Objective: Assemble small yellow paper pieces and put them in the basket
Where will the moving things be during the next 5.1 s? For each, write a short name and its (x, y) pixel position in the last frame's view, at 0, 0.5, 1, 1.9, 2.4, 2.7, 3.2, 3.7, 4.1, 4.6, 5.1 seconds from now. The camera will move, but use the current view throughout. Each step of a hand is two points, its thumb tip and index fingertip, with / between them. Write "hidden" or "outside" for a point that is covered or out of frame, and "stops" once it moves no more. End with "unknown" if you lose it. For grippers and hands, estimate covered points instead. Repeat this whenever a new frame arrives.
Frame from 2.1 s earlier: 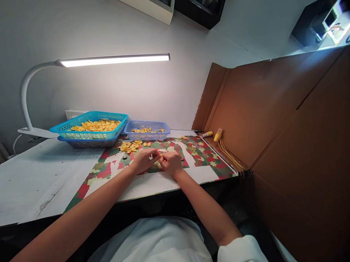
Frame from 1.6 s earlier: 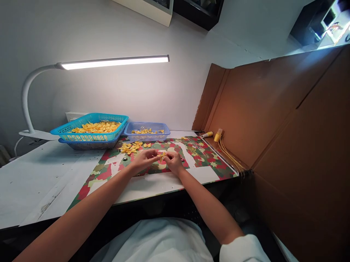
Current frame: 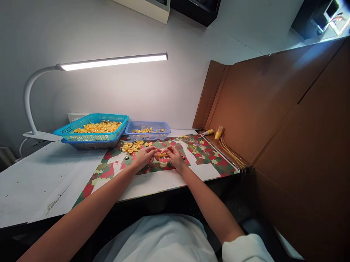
left hand: (160, 151)/(161, 152) (163, 155)/(162, 156) (163, 153)/(162, 156) (160, 154)/(159, 155) (159, 156)/(156, 159) (159, 156)/(156, 158) (160, 153)/(159, 154) (158, 147)/(158, 151) (161, 153)/(160, 152) (161, 153)/(160, 152) (162, 155)/(157, 153)
right hand: (165, 149)/(166, 151) (167, 148)/(169, 151) (164, 150)/(167, 158) (165, 151)/(166, 158) (163, 153)/(164, 160) (163, 153)/(163, 160) (162, 152)/(163, 156) (164, 153)/(163, 153) (165, 154)/(163, 152) (165, 153)/(165, 150) (167, 152)/(169, 151)

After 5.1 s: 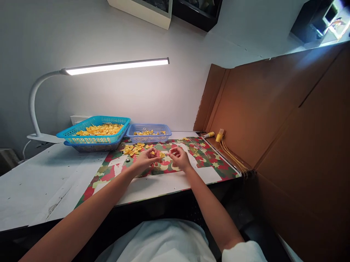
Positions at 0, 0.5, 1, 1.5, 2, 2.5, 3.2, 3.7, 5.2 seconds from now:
yellow paper flower assembly: (157, 154) (161, 161) (158, 180) (160, 187) (160, 191) (160, 191) (161, 186) stops
red-handled thread snips: hidden (176, 155) (177, 173) (168, 186) (167, 186) (167, 188) (173, 175) (177, 170) (168, 183)
left hand: (163, 157)/(157, 155) (162, 163)/(164, 159) (159, 182)/(162, 173) (164, 191)/(167, 180) (163, 193)/(167, 181) (165, 193)/(168, 180) (164, 188)/(166, 178) (164, 186)/(165, 179) (166, 189)/(168, 180)
right hand: (168, 154)/(170, 153) (177, 157)/(177, 155) (174, 174)/(175, 174) (166, 190)/(169, 188) (165, 191)/(170, 188) (164, 192)/(170, 189) (172, 177)/(173, 178) (176, 173)/(174, 169) (166, 187)/(169, 184)

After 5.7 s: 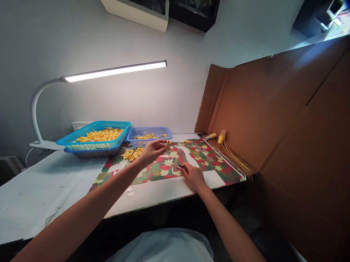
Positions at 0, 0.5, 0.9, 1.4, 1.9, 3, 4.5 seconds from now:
yellow paper flower assembly: (167, 145) (170, 158) (170, 164) (166, 133) hidden hidden hidden
red-handled thread snips: (181, 168) (183, 168) (182, 168) (183, 169) (183, 167) (191, 172) (191, 172)
small yellow paper piece: hidden hidden hidden hidden hidden (151, 159) (158, 150)
left hand: (171, 149)/(170, 145) (171, 163)/(172, 149) (169, 169)/(175, 154) (170, 137)/(168, 132) (131, 158)/(130, 157) (152, 163)/(153, 161) (158, 150)/(156, 157)
right hand: (181, 167)/(182, 168) (180, 169)/(182, 168) (180, 169)/(182, 168) (180, 169)/(182, 169) (183, 168)/(182, 168) (163, 155)/(162, 156) (165, 152)/(165, 154)

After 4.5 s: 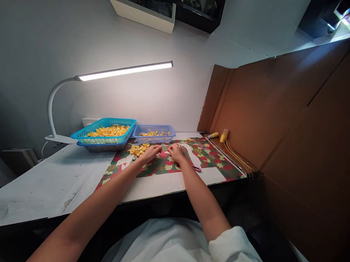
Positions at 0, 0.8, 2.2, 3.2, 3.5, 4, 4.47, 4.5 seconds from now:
left hand: (163, 147)/(160, 153) (155, 145)/(159, 154) (162, 150)/(161, 151) stops
right hand: (168, 149)/(168, 151) (161, 147)/(160, 148) (161, 149)/(162, 152) stops

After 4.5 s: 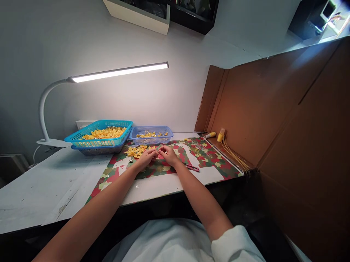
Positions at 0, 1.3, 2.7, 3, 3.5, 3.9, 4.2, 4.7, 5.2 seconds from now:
left hand: (158, 153)/(155, 157) (154, 147)/(153, 152) (158, 152)/(157, 157) (158, 153)/(156, 158) (157, 153)/(152, 157) (156, 153)/(152, 157) (155, 153)/(151, 157) stops
right hand: (158, 151)/(158, 152) (159, 154)/(158, 156) (157, 153)/(158, 158) (159, 153)/(159, 158) (160, 155)/(161, 158) (161, 154)/(160, 157) (161, 155)/(162, 158) stops

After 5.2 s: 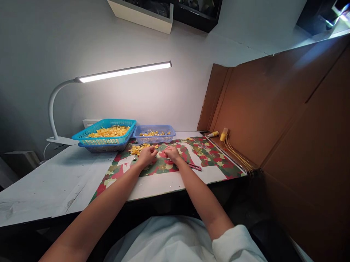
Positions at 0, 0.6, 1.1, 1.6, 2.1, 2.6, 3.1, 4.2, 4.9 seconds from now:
red-handled thread snips: (194, 167) (194, 167) (194, 167) (194, 167) (194, 167) (187, 163) (172, 158) (179, 150) (185, 159)
small yellow paper piece: (156, 147) (156, 146) (162, 147) (158, 147) (160, 148) (158, 148) (166, 151) (168, 152) hidden
left hand: (155, 152)/(152, 155) (154, 150)/(153, 154) (163, 150)/(164, 152) (159, 149)/(157, 154) (161, 150)/(157, 155) (161, 151)/(157, 155) (166, 149)/(165, 155) (167, 150)/(167, 155) (164, 153)/(158, 159)
right hand: (166, 153)/(167, 156) (167, 152)/(168, 155) (163, 150)/(162, 151) (166, 150)/(164, 149) (163, 151)/(162, 153) (184, 167)/(188, 162) (168, 154)/(172, 158) (177, 152)/(179, 154) (157, 145)/(156, 147)

